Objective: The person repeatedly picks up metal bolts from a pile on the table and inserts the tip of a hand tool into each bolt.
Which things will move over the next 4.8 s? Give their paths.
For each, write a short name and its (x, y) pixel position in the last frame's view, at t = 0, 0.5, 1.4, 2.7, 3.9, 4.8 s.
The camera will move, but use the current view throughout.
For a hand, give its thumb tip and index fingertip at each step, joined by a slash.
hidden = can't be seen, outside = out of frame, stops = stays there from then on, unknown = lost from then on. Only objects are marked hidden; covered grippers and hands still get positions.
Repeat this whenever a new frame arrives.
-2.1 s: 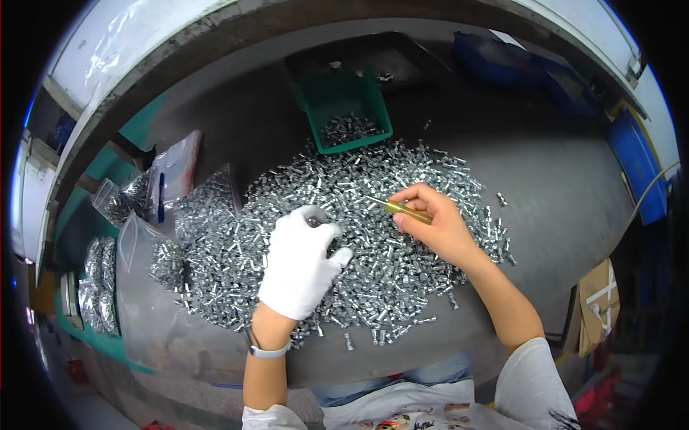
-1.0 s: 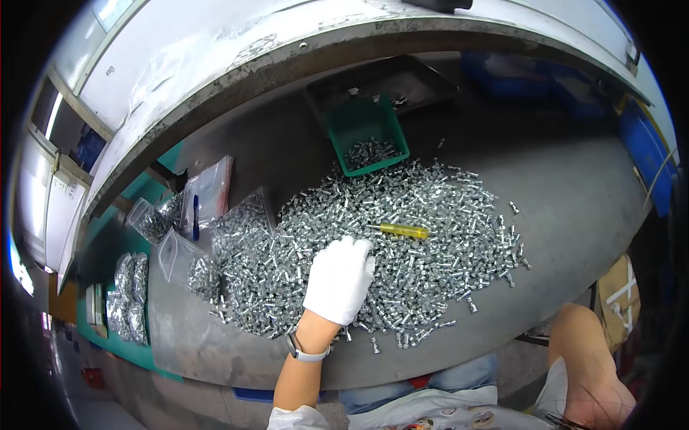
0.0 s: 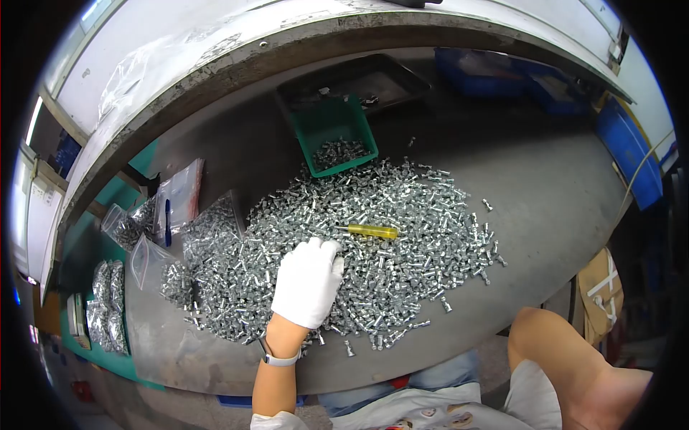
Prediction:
yellow-handled screwdriver-like tool: (366, 230) (366, 230) (366, 230) (366, 230) (367, 232) (390, 249)
left hand: (338, 260)/(335, 251) (338, 259)/(334, 252) (337, 260)/(333, 253) (324, 240)/(326, 230) (315, 233)/(320, 229) (317, 233)/(315, 233)

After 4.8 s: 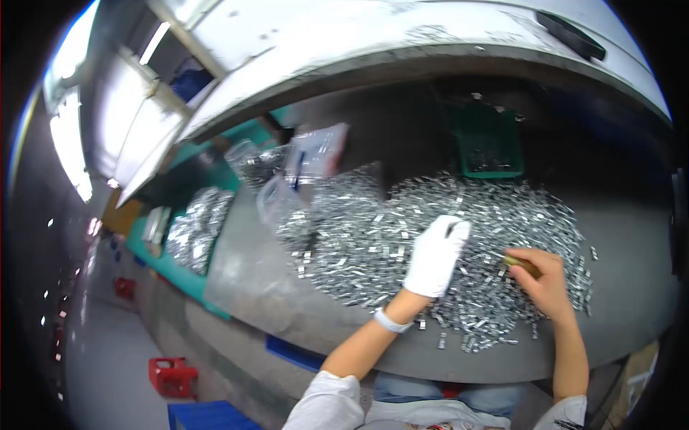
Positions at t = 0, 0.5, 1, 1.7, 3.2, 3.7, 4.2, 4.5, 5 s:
yellow-handled screwdriver-like tool: (517, 262) (515, 254) (539, 230) (533, 236) (512, 269) (503, 274) (506, 273) (507, 271) (507, 266)
left hand: (466, 226)/(461, 226) (474, 207)/(472, 200) (495, 156)/(484, 147) (430, 257)/(436, 225) (475, 257)/(483, 240) (472, 260)/(484, 245) (469, 258)/(480, 246) stops
right hand: (512, 271)/(509, 251) (516, 261)/(510, 246) (543, 236)/(537, 224) (536, 241)/(530, 228) (508, 276)/(507, 256) (505, 279)/(501, 261) (509, 278)/(501, 261) stops

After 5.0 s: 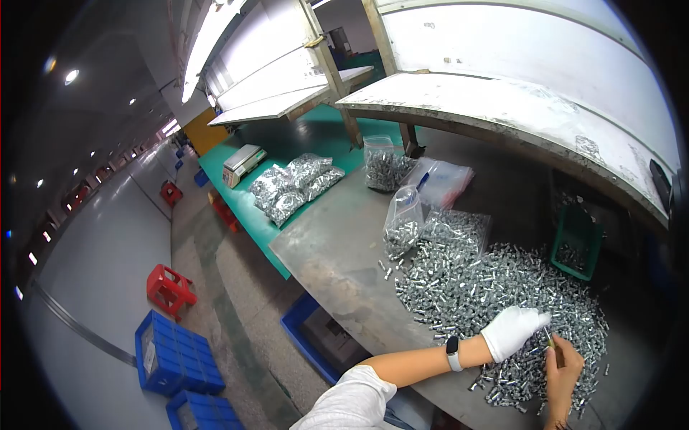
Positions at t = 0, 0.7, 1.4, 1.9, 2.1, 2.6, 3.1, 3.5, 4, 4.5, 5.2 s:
yellow-handled screwdriver-like tool: (553, 344) (558, 346) (551, 346) (550, 345) (552, 343) (553, 348) (551, 350) (572, 336) (585, 332) (579, 335) (560, 350)
left hand: (531, 326)/(543, 319) (535, 327)/(544, 318) (526, 325)/(543, 321) (528, 326)/(545, 318) (528, 326)/(546, 319) (532, 326)/(548, 319) (533, 330)/(550, 322) (567, 252)/(567, 244) (558, 273)/(556, 259) (529, 314)/(533, 301) (537, 332)/(537, 327)
right hand: (552, 351)/(554, 339) (554, 352)/(557, 338) (549, 353)/(553, 336) (548, 355)/(547, 342) (549, 352)/(550, 340) (548, 352)/(551, 338) (546, 352)/(546, 338) (571, 340)/(569, 327) (585, 336)/(584, 326) (579, 338)/(577, 328) (554, 353)/(561, 342)

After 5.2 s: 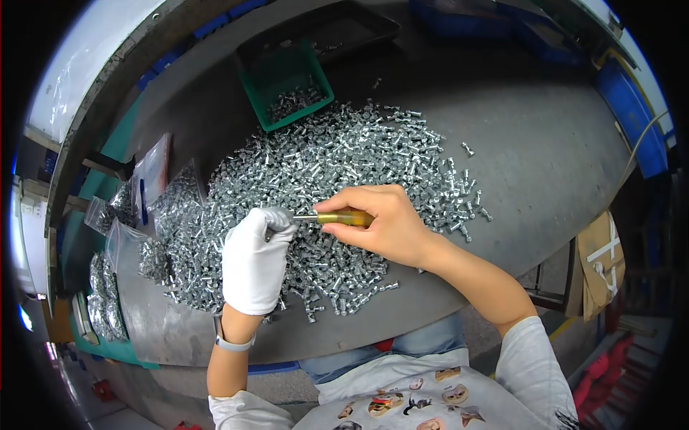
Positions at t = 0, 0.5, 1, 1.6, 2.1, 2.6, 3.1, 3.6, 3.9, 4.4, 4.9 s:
yellow-handled screwdriver-like tool: (333, 217) (332, 219) (333, 229) (342, 196) (329, 227) (339, 235) (398, 130) (381, 150) (372, 159) (354, 183) (350, 188)
small silver metal bolt: (291, 219) (290, 221) (292, 235) hidden hidden hidden hidden hidden hidden hidden hidden
small silver metal bolt: hidden hidden hidden hidden (279, 227) (302, 239) hidden hidden hidden hidden hidden
left hand: (290, 225)/(279, 224) (288, 228)/(274, 231) (288, 243)/(289, 221) (276, 225)/(274, 203) (267, 240)/(274, 223) (289, 248)/(310, 230) (256, 85)/(243, 73) (264, 160)/(262, 151) (250, 179)/(249, 172) (256, 185)/(277, 168) (262, 195)/(268, 185)
right hand: (328, 229)/(322, 209) (329, 229)/(322, 211) (330, 240)/(321, 223) (336, 204)/(333, 192) (326, 238)/(319, 219) (342, 245)/(330, 230) (392, 136)/(391, 128) (376, 151)/(373, 145) (365, 163)/(362, 154) (347, 192)/(346, 178) (345, 197)/(344, 183)

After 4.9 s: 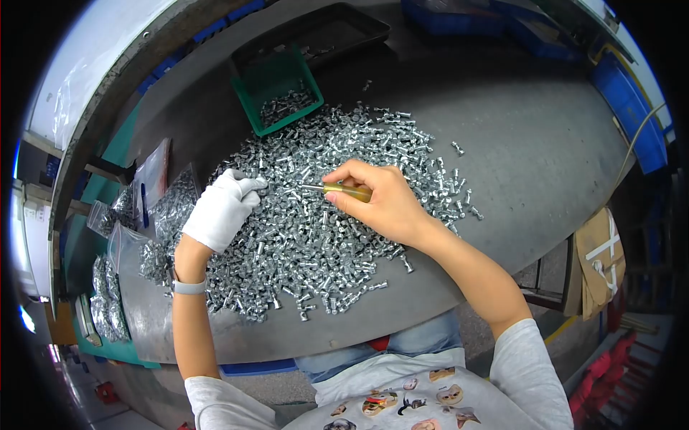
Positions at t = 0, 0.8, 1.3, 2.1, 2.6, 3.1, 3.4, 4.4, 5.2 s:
yellow-handled screwdriver-like tool: (336, 189) (335, 192) (327, 205) (324, 225) (330, 225) (365, 147) (352, 175) hidden hidden
small silver metal bolt: hidden (277, 178) (289, 201) (288, 230) (300, 229) hidden hidden hidden hidden
left hand: (254, 197)/(260, 188) (269, 181)/(274, 171) (281, 212)/(288, 194) (281, 240)/(292, 220) (291, 242)/(290, 234) (267, 98)/(247, 90) (241, 192)/(237, 174) (259, 238)/(248, 213) (230, 210)/(233, 192)
right hand: (330, 198)/(330, 185) (328, 198)/(326, 185) (323, 214)/(317, 195) (321, 233)/(313, 225) (328, 231)/(319, 219) (366, 147)/(360, 143) (345, 175)/(342, 166) (307, 420)/(282, 405) (288, 390)/(274, 383)

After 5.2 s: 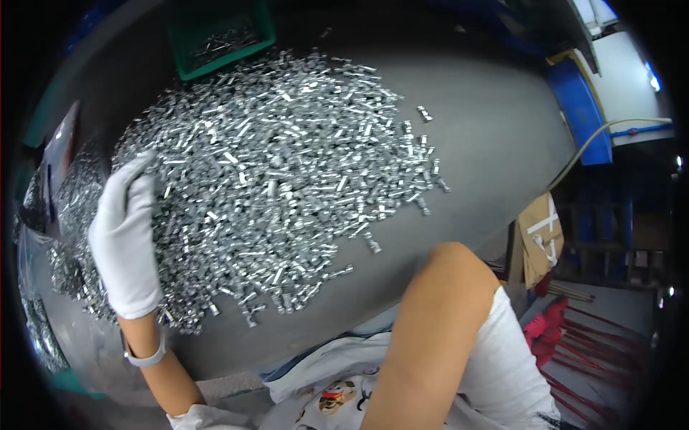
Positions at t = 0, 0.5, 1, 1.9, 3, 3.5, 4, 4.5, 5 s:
yellow-handled screwdriver-like tool: hidden (205, 247) (242, 169) (243, 192) (257, 146) (225, 215) (227, 197) (228, 191) (231, 188)
left hand: (140, 185)/(145, 158) (156, 185)/(160, 162) (190, 193)/(188, 176) (206, 209)/(205, 192) (206, 217)/(194, 213) (158, 188)/(182, 186) (150, 180)/(175, 182) (94, 183)/(116, 178) (175, 241)/(156, 230)
right hand: outside/(257, 429) (207, 274)/(191, 239) (229, 187)/(234, 163) (237, 212)/(233, 188) (246, 149)/(250, 139) (220, 232)/(214, 206) (220, 212)/(222, 187) (220, 202)/(225, 185) (221, 200)/(225, 182)

